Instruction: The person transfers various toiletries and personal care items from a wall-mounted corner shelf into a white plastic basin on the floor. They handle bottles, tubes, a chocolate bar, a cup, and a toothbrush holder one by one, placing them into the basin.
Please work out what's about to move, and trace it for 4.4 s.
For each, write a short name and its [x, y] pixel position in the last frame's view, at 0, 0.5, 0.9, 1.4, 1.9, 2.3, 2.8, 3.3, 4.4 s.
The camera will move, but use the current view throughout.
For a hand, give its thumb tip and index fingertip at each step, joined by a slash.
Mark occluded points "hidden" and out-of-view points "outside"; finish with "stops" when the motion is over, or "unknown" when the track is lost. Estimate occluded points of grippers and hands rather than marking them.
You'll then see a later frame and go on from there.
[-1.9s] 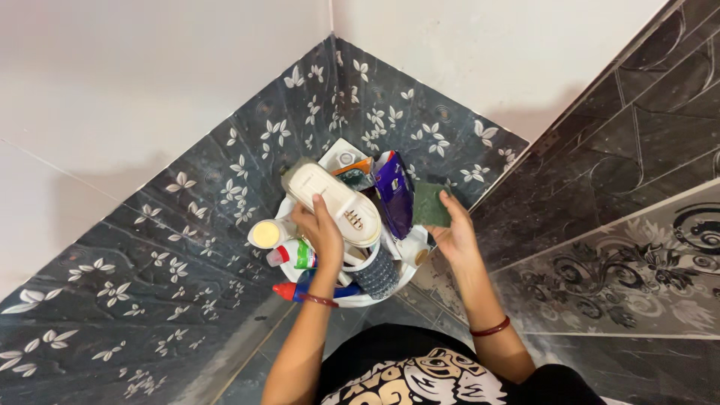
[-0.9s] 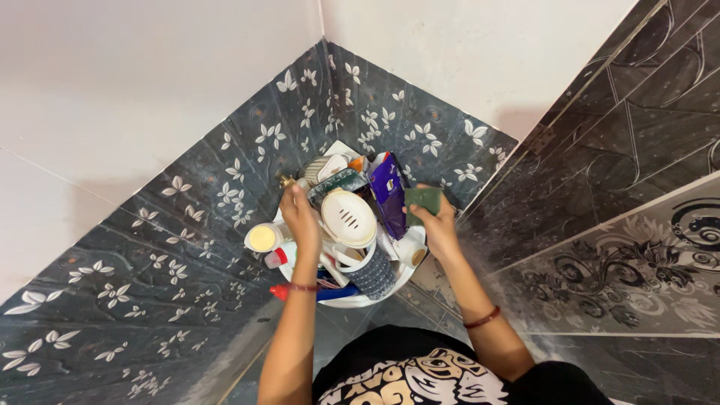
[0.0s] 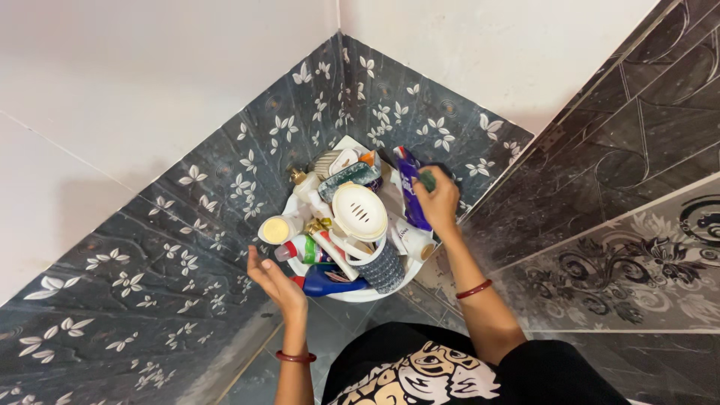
green scrub pad: [426, 180] [460, 182] [454, 184] [371, 253] [287, 293] hidden hidden hidden hidden
purple Dairy Milk pouch: [413, 189] [428, 188] [405, 212] [327, 299] [213, 400] outside outside outside outside
left hand: [266, 262]/[253, 248] [266, 264]/[253, 251] [355, 266]/[282, 254] [347, 283]/[306, 312] outside/[257, 369] outside outside outside outside
right hand: [415, 179]/[422, 172] [441, 181]/[446, 174] [428, 192]/[433, 182] [344, 272]/[344, 257] [289, 283]/[277, 277] outside outside outside outside

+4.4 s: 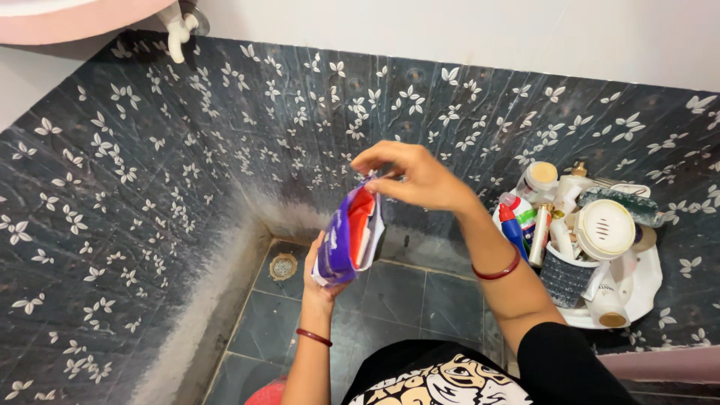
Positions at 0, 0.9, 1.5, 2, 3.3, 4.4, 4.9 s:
purple Dairy Milk pouch: [348, 234] [329, 239] [225, 209] [228, 156] [229, 134] [427, 152] [546, 139]
left hand: [322, 235]/[339, 228] [279, 245]/[334, 226] [211, 250]/[199, 238] [206, 167]/[196, 171] [205, 147]/[203, 146] [394, 169]/[417, 165] [499, 150]/[524, 147]
right hand: [370, 188]/[357, 166] [341, 214]/[334, 210] [294, 128]/[277, 137] [295, 150]/[283, 144] [312, 140]/[304, 132] [469, 164]/[471, 178] [673, 146]/[676, 184]

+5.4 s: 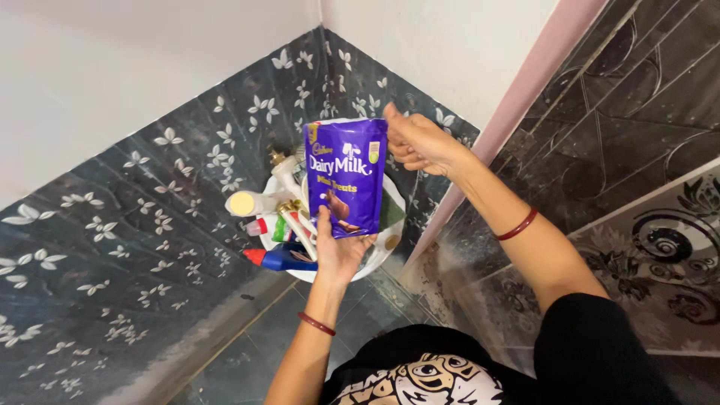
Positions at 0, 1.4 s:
green scrub pad: [389, 210] [362, 179]
purple Dairy Milk pouch: [345, 177] [314, 159]
left hand: [321, 206]/[348, 198] [297, 194]/[313, 180]
right hand: [390, 105]/[411, 140] [387, 189]/[383, 187]

